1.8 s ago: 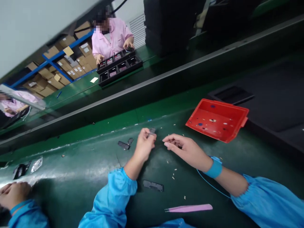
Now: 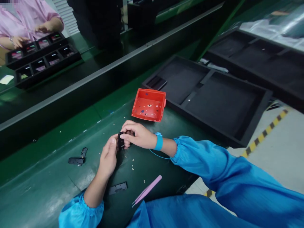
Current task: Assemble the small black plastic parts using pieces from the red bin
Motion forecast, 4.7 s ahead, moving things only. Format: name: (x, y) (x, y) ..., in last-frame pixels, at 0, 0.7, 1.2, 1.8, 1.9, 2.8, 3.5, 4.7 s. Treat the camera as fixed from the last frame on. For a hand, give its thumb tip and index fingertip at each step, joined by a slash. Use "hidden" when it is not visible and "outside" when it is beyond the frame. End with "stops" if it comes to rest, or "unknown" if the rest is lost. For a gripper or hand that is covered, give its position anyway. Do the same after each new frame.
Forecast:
flat black plastic part: (121, 141) (119, 142) (120, 141) (121, 141) (121, 141) (121, 141) (121, 141) (132, 173)
left hand: (118, 138)/(124, 135) (126, 143)/(125, 138) (125, 143)/(126, 137) (125, 141)/(123, 135) (124, 140)/(123, 135) (123, 140)/(124, 136) (124, 141)/(125, 136) (69, 131)/(77, 121)
right hand: (120, 137)/(122, 138) (119, 140)/(124, 140) (122, 139)/(123, 140) (126, 135)/(124, 131) (126, 134)/(122, 129) (125, 133)/(118, 130) (120, 138)/(120, 137) (134, 172)/(134, 175)

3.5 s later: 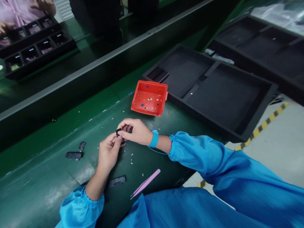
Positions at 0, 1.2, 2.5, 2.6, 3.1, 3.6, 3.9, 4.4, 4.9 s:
flat black plastic part: (119, 136) (131, 167) (138, 170) stops
left hand: (123, 136)/(124, 130) (65, 125)/(73, 115) (125, 133)/(126, 132) (125, 133)/(126, 131) (125, 130)/(124, 128) (125, 132)/(124, 133) (125, 133)/(125, 135) (124, 132)/(125, 134) (124, 132)/(124, 131)
right hand: (119, 133)/(118, 131) (132, 166)/(133, 169) (117, 133)/(115, 128) (118, 132)/(115, 129) (129, 121)/(124, 126) (121, 130)/(121, 133) (121, 130)/(120, 132) (119, 130)/(119, 131) (122, 130)/(121, 129)

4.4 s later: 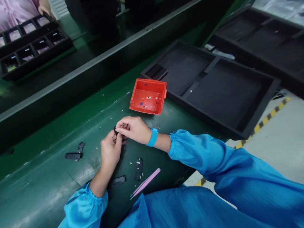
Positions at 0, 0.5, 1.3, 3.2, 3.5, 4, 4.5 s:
flat black plastic part: (116, 131) (117, 131) (118, 133) hidden hidden (134, 166) (135, 163)
flat black plastic part: hidden hidden hidden hidden hidden (83, 108) (114, 132)
left hand: (123, 132)/(124, 134) (123, 132)/(123, 131) (124, 133)/(125, 130) (102, 132)/(107, 128) (72, 105)/(77, 96) (82, 105)/(81, 102) (113, 137)/(111, 131)

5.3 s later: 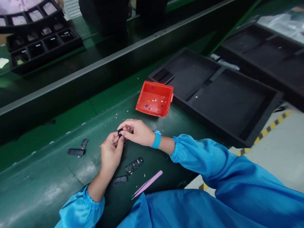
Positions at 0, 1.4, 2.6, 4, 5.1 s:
left hand: (125, 135)/(124, 133) (125, 136)/(125, 131) (123, 137)/(124, 132) (125, 136)/(124, 131) (83, 112)/(89, 105)
right hand: (121, 132)/(118, 131) (121, 132)/(118, 130) (122, 133)/(118, 131) (120, 133)/(120, 132) (134, 171)/(134, 172)

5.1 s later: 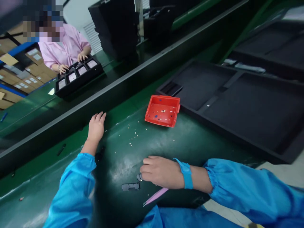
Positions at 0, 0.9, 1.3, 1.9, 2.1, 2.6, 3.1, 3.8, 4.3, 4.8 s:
left hand: (104, 123)/(108, 117) (134, 140)/(136, 140) (131, 139)/(133, 141) (133, 140)/(138, 145) (137, 143)/(139, 144) (138, 143)/(139, 141) (137, 145)/(139, 143) (138, 145)/(139, 144) (139, 142)/(140, 140) (139, 143)/(140, 142)
right hand: (146, 179)/(146, 179) (136, 137)/(130, 136) (135, 143)/(127, 133) (134, 137)/(133, 139) stops

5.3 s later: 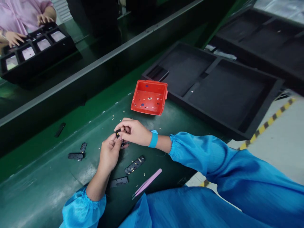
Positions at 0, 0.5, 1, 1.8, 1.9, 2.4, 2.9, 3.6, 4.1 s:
flat black plastic part: (119, 136) (120, 136) (121, 137) (133, 151) (134, 153) (142, 162) stops
flat black plastic part: hidden hidden hidden hidden (104, 113) (114, 128) (111, 133) (118, 131) (118, 131)
left hand: (125, 136)/(126, 133) (125, 136)/(126, 134) (120, 132)/(119, 128) unknown
right hand: (120, 134)/(116, 132) (118, 135)/(117, 134) (121, 140)/(123, 136) (137, 172)/(140, 169) (137, 172)/(140, 169) (118, 131)/(117, 128) (119, 139)/(122, 139) (120, 130)/(117, 128) (120, 132)/(120, 133)

